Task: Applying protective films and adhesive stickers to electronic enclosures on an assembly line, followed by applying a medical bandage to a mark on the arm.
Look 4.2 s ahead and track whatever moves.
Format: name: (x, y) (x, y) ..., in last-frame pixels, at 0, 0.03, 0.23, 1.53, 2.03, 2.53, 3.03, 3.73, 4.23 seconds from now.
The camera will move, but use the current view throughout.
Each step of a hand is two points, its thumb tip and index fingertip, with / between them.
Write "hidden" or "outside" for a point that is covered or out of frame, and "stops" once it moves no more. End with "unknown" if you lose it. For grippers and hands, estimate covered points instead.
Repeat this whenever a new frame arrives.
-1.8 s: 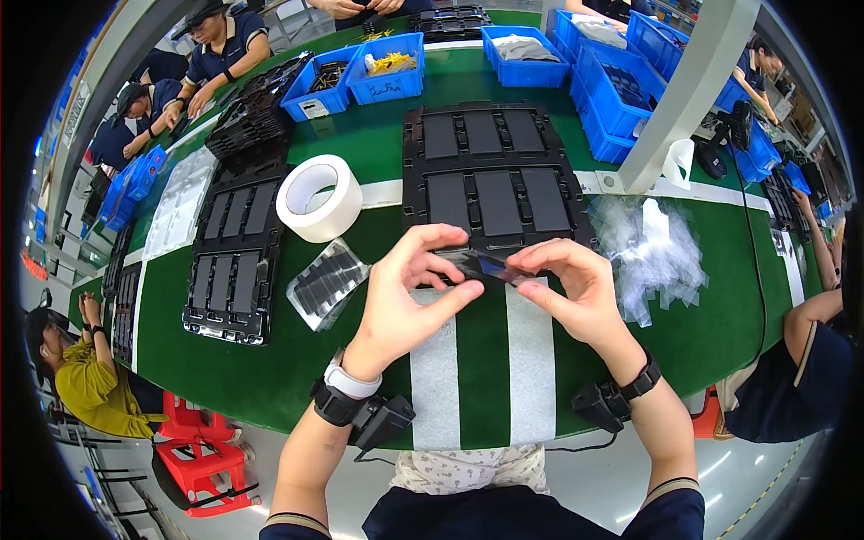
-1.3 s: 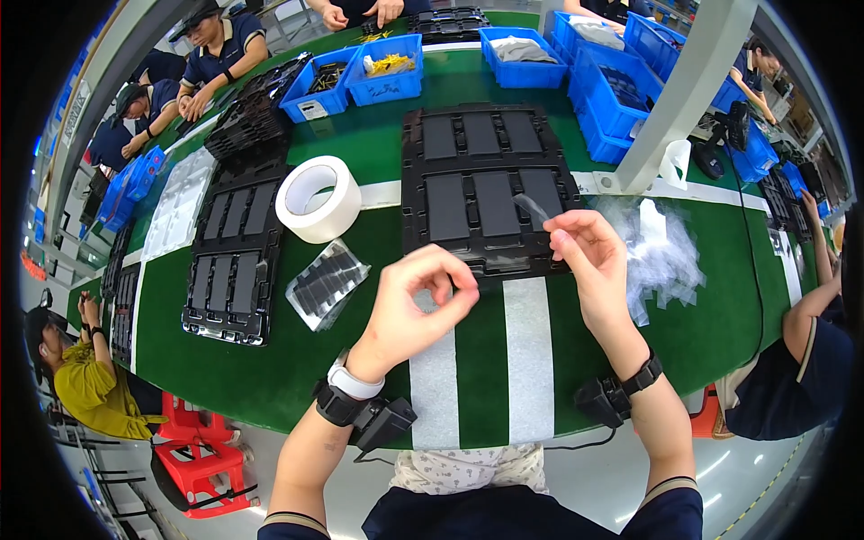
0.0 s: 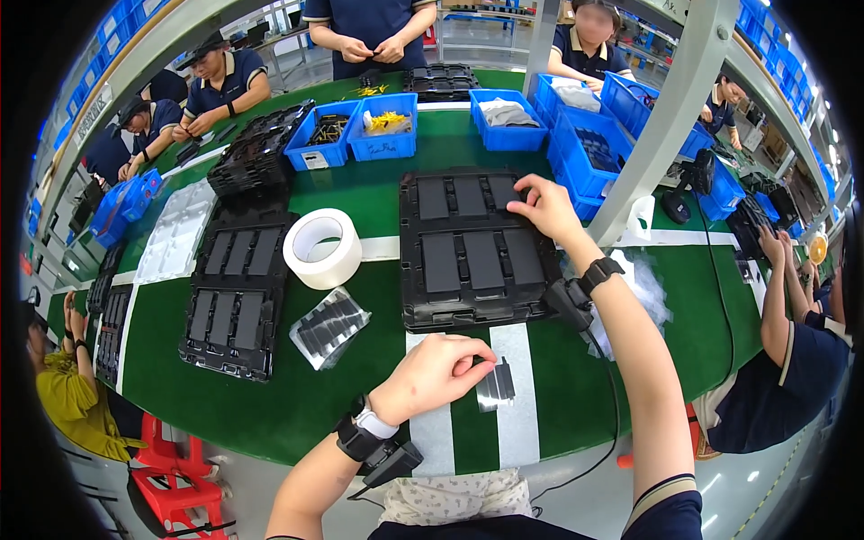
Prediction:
flat black rectangular enclosure: (506, 193) (505, 192) (512, 190) (480, 331) (480, 331) (481, 332) (489, 329) (501, 345) (526, 336)
left hand: (487, 368)/(491, 359) (487, 367)/(491, 359) (487, 349)/(489, 344) (467, 319)/(465, 311) (470, 318)/(469, 312) (467, 318)/(471, 310) (480, 327)/(481, 320) (490, 350)/(496, 350) (498, 359)/(502, 361)
right hand: (510, 209)/(518, 198) (510, 206)/(518, 196) (515, 194)/(526, 188) (495, 321)/(500, 312) (493, 326)/(501, 313) (498, 320)/(506, 312) (500, 324)/(498, 278) (527, 336)/(505, 297) (565, 327)/(531, 286)

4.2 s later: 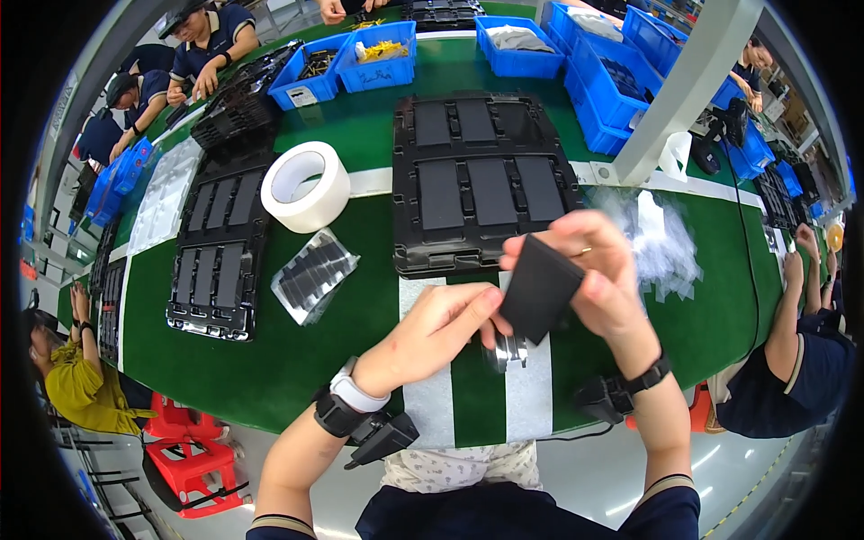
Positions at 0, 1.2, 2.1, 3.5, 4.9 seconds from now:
flat black rectangular enclosure: (539, 289) (560, 366) (557, 363) (494, 309) (499, 314)
clear film sheet with black stickers: (506, 351) (510, 359) (508, 361) (495, 240) (514, 257)
left hand: (505, 313)/(510, 314) (509, 371)/(513, 345) (509, 371)/(511, 343) (496, 291)/(494, 265) (482, 296)/(479, 292)
right hand: (590, 280)/(547, 223) (556, 395)/(548, 368) (556, 389)/(548, 366) (524, 267)/(513, 268) (501, 317)/(486, 296)

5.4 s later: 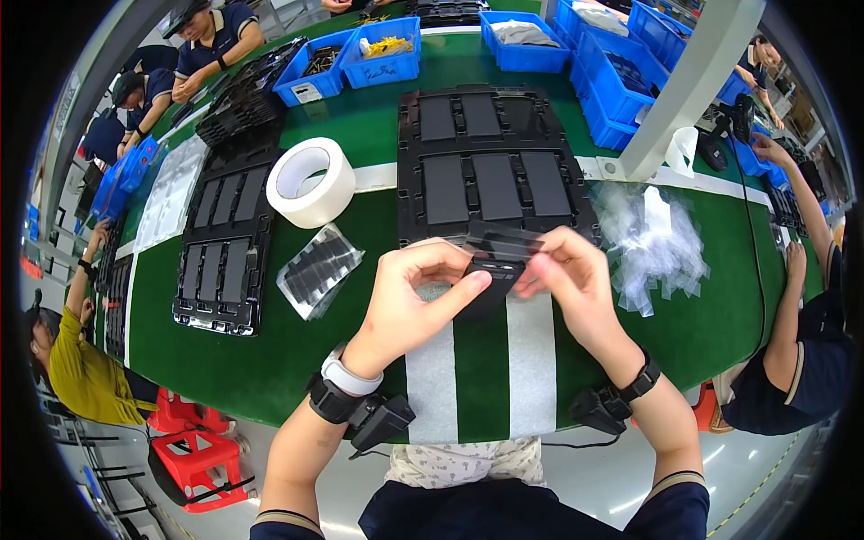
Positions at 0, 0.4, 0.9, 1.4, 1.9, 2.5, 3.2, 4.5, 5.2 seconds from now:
flat black rectangular enclosure: (486, 288) (483, 277) (496, 283) (494, 284) (491, 283) (480, 288) (502, 265) (528, 116) (524, 116)
clear film sheet with black stickers: (499, 243) (477, 349) (477, 349) (477, 349) (477, 349) (477, 349) (477, 349) (480, 343) (493, 334)
left hand: (486, 281)/(474, 277) (476, 268)/(473, 259) (496, 284)/(507, 289) (497, 287)/(511, 288) (495, 287)/(497, 285) (485, 279)/(481, 299) (488, 271)/(504, 279) (482, 327)/(488, 309) (492, 327)/(493, 310)
right hand: (525, 268)/(524, 258) (501, 318)/(508, 276) (528, 282)/(535, 238) (529, 292)/(528, 251) (528, 262)/(522, 277) (518, 298)/(507, 272) (524, 275)/(525, 215) (541, 139)/(544, 130) (536, 188)/(546, 142)

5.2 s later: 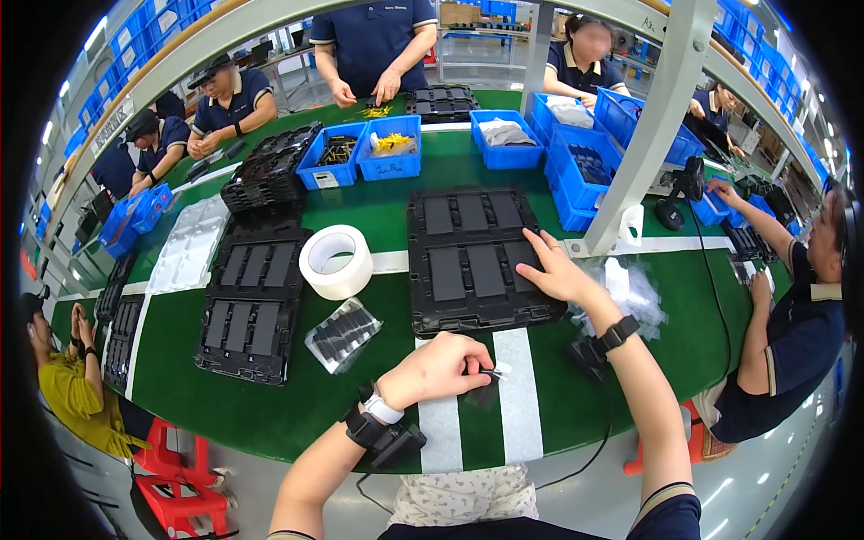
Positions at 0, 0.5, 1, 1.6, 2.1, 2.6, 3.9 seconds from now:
clear film sheet with black stickers: (489, 382) (502, 346) (501, 354) (501, 363) (498, 378) stops
left hand: (487, 379)/(486, 366) (495, 348)/(489, 342) (487, 342)/(484, 341) (497, 357)/(494, 355) (424, 349)/(415, 327) unknown
right hand: (518, 268)/(525, 229) (531, 263)/(540, 234) (567, 245)/(559, 241) (566, 241)/(563, 235) (569, 245)/(573, 256) (580, 250)/(585, 256) outside/(299, 527)

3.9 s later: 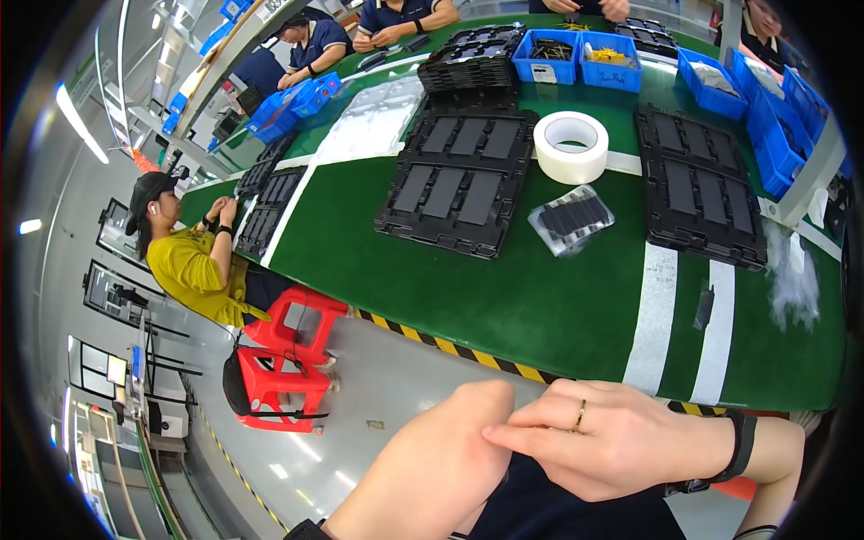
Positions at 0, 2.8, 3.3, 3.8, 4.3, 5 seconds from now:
white tape roll: (571, 147) (604, 175) (620, 241) (626, 263) (630, 278) (611, 305)
left hand: outside/(170, 531) (611, 210)/(592, 189) (623, 293)/(626, 261) (627, 315)/(633, 284) (631, 324)/(628, 299) (598, 323)/(591, 297)
right hand: (550, 452)/(500, 427) (695, 280)/(711, 238) (658, 279)/(681, 232) (661, 303)/(682, 269) (647, 316)/(671, 283) (632, 324)/(645, 303)

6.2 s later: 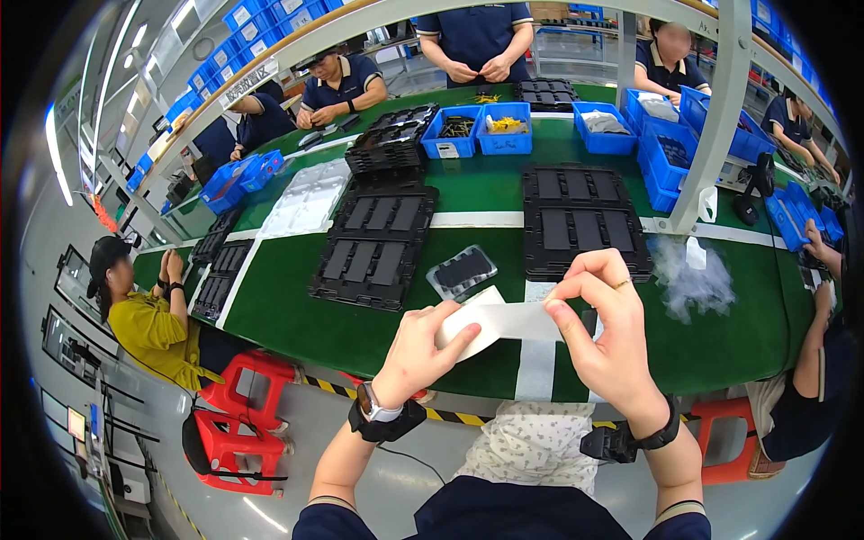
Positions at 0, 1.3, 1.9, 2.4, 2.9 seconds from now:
white tape roll: (468, 324) (452, 333) (412, 319) (429, 328) (414, 335)
piece of white tape: (527, 321) (497, 343) (531, 443) (546, 347) (452, 411)
left hand: (477, 328)/(462, 325) (442, 315)/(434, 323) (389, 297)/(389, 313) (446, 357)/(433, 346) outside
right hand: (556, 306)/(559, 305) (538, 341)/(531, 334) (585, 397)/(595, 397) (542, 349)/(547, 300) (459, 416)/(452, 356)

